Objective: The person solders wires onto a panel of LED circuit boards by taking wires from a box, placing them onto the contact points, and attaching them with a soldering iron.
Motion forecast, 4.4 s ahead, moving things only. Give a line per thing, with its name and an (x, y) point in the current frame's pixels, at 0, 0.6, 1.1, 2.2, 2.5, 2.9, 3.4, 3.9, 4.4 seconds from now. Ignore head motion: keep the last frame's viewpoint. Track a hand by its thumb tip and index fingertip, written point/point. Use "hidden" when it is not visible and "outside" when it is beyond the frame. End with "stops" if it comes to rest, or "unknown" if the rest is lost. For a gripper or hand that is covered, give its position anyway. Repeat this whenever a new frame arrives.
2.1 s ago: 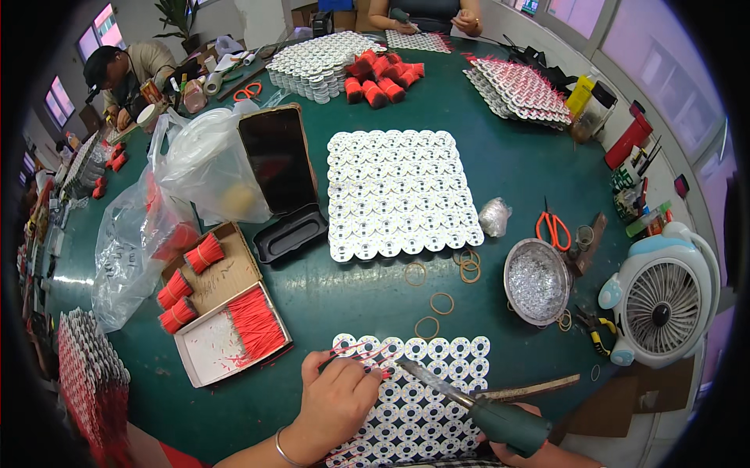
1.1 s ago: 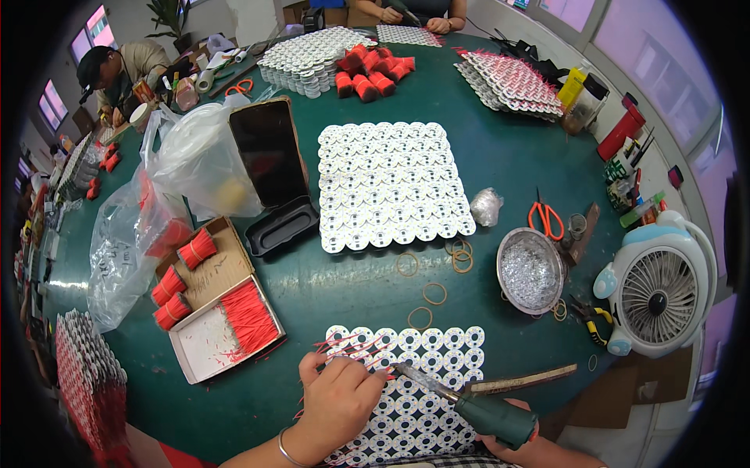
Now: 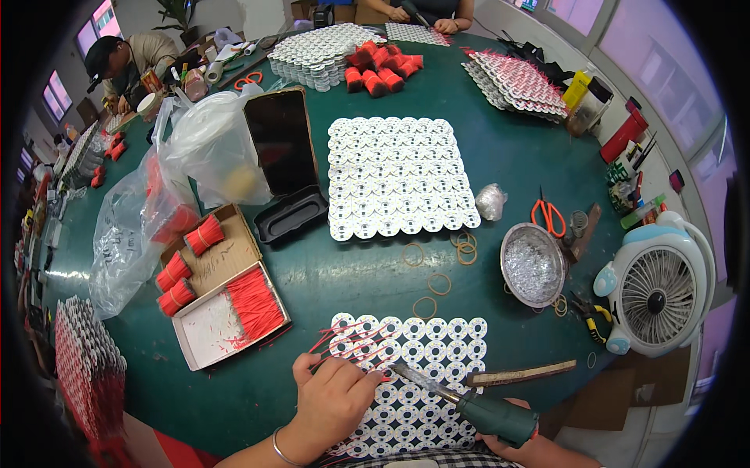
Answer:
green soldering gun: (478, 411) (489, 412) (478, 414) (482, 424) (474, 427) (470, 432) (479, 434) (468, 438) (481, 445)
bunch of thin red wires: (384, 377) (383, 378) (389, 383) (385, 395) (382, 395) (383, 395) (390, 400) (387, 399) (380, 408)
left hand: (369, 385)/(377, 379) (366, 385)/(375, 379) (376, 390)/(382, 386) (371, 402)/(375, 400) (372, 401)/(374, 400) (371, 403)/(375, 399) (378, 407)/(380, 406) (378, 406)/(378, 406) (371, 413)/(373, 412)
right hand: (474, 434)/(492, 402) (481, 431)/(477, 418) (481, 434)/(478, 419) (475, 450)/(476, 423) (469, 446)/(480, 423) (464, 450)/(478, 428) (473, 450)/(471, 440) (463, 454)/(460, 443) (474, 463)/(471, 447)

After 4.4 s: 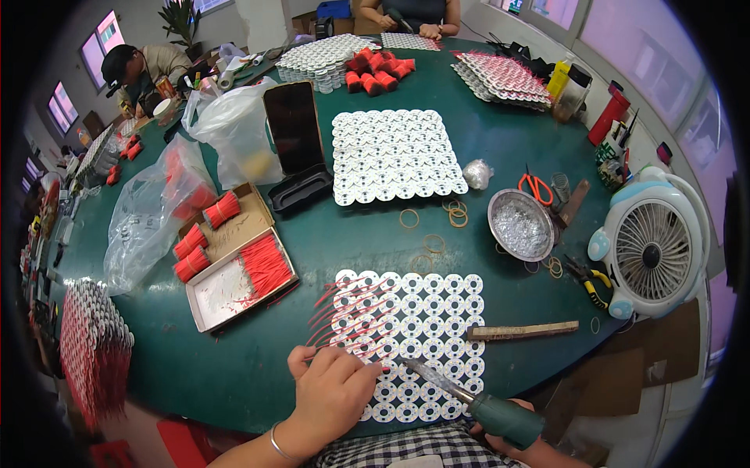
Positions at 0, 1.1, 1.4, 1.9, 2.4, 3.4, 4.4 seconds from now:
green soldering gun: (489, 411) (486, 415) (479, 417) (482, 418) (477, 419) (487, 421) (476, 420)
bunch of thin red wires: (383, 369) (385, 377) (390, 376) (389, 377) (381, 386) stops
left hand: (375, 376)/(375, 373) (375, 383)/(377, 382) (377, 388)/(384, 384) (377, 388)/(383, 385) (368, 402)/(375, 396) stops

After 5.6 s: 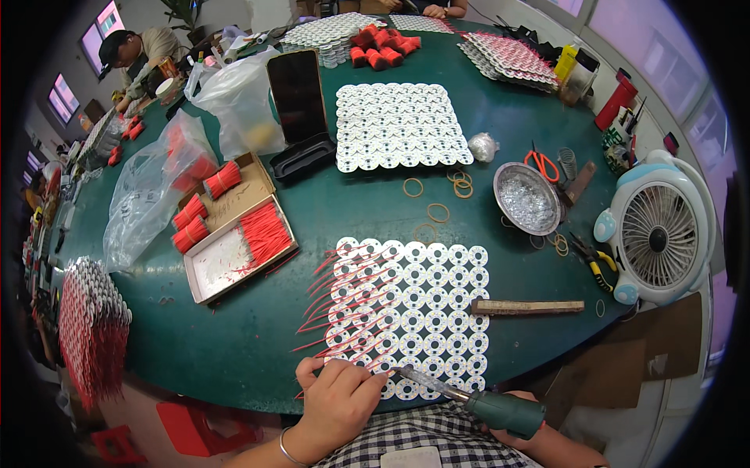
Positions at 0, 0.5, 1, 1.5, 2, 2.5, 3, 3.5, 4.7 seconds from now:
green soldering gun: (485, 406) (493, 406) (486, 409) (480, 413) (497, 402) (484, 403) (479, 405) (499, 388) (520, 338)
bunch of thin red wires: (388, 373) (388, 372) (376, 384) (376, 383) (373, 376) (384, 372) hidden hidden hidden
right hand: (487, 420)/(480, 415) (488, 421)/(484, 411) (485, 427)/(482, 421) (480, 426)/(476, 425) (496, 418)/(487, 410) (489, 420)/(482, 409) (480, 422)/(480, 418) (494, 414)/(488, 400) (526, 375)/(523, 342)

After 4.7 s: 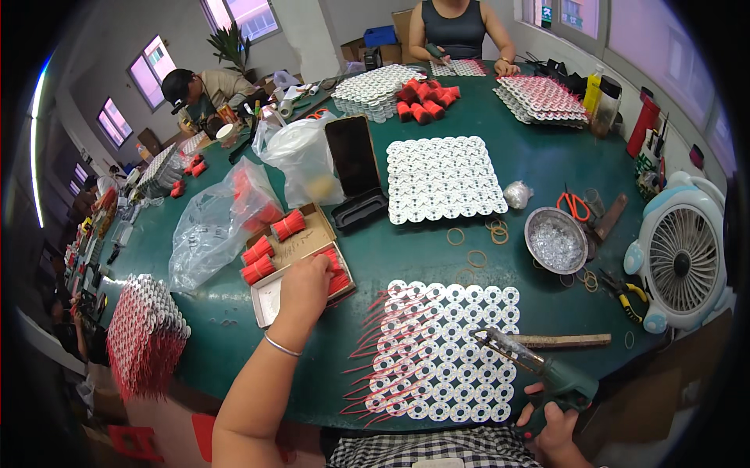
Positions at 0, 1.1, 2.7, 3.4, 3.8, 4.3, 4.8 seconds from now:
green soldering gun: (548, 371) (545, 374) (516, 445) (521, 440) (550, 398) (590, 335) (541, 326)
bunch of thin red wires: (332, 264) (329, 260) (418, 419) (418, 418) (413, 429) (432, 334) (444, 306)
left hand: (327, 274)/(326, 271) (322, 262)/(324, 256) (408, 429)/(412, 423) (408, 426)/(411, 423) (396, 433)/(405, 425) (420, 339)/(421, 331) (435, 314)/(436, 311)
right hand: (551, 404)/(552, 375) (543, 403)/(543, 373) (511, 461)/(511, 448) (508, 462)/(511, 445) (556, 420)/(542, 402) (581, 376)/(583, 340) (546, 354)/(540, 333)

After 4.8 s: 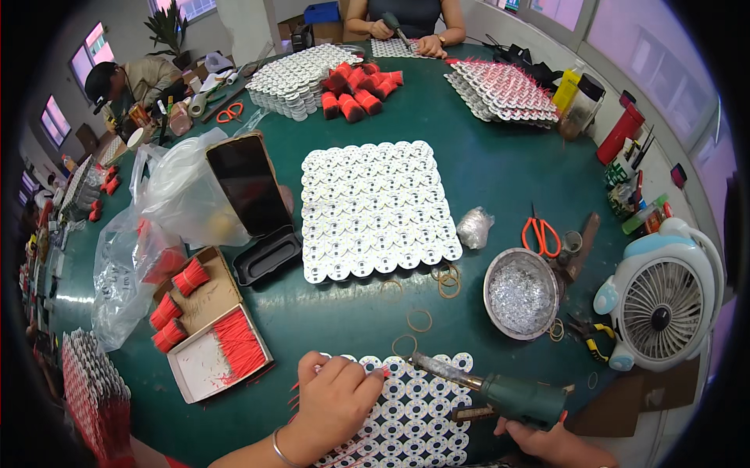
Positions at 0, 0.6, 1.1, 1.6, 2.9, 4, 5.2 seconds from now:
green soldering gun: (499, 393) (484, 399) (493, 404) (494, 408) (494, 425) (491, 434) (505, 431)
bunch of thin red wires: (383, 373) (388, 371) (387, 372) (394, 378) (390, 393) (388, 390) (371, 403)
left hand: (374, 383)/(374, 383) (376, 382)/(382, 378) (375, 384)/(383, 379) (381, 389)/(385, 385) (377, 405)/(384, 400) (379, 401)/(384, 395) (354, 411)/(360, 409)
right hand: (503, 425)/(498, 401) (490, 427)/(487, 406) (487, 432)/(485, 413) (495, 435)/(491, 415) (484, 449)/(488, 428) (477, 455)/(478, 428) (486, 452)/(491, 431)

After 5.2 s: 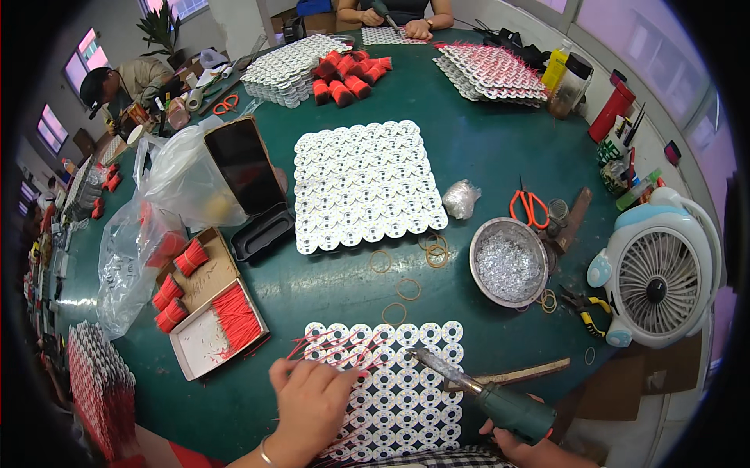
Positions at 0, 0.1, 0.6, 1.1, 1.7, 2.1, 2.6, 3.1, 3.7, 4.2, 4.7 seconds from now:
green soldering gun: (497, 402) (499, 400) (478, 419) (469, 419) (484, 419) (477, 420) (499, 411) (482, 417) (474, 419) (495, 422) (479, 437)
bunch of thin red wires: (363, 373) (347, 381) (381, 382) (380, 380) (384, 384) (386, 383) (386, 382) (387, 387) (386, 383) (385, 383) (382, 397)
left hand: (347, 383)/(352, 379) (332, 389)/(336, 386) (370, 394)/(374, 386) (372, 389)/(372, 389) (374, 395)/(378, 385) (373, 395)/(379, 388) (376, 393)/(378, 385) (378, 397)/(382, 394) (381, 394)/(381, 393) (378, 394)/(378, 391) (373, 407)/(378, 406)
right hand: (479, 424)/(483, 402) (483, 424)/(485, 404) (473, 440)/(488, 412) (469, 443)/(484, 408) (482, 439)/(479, 425) (481, 441)/(479, 426) (490, 436)/(487, 429) (476, 442)/(480, 430) (473, 439)/(485, 423) (475, 441)/(476, 434) (475, 452)/(471, 440)

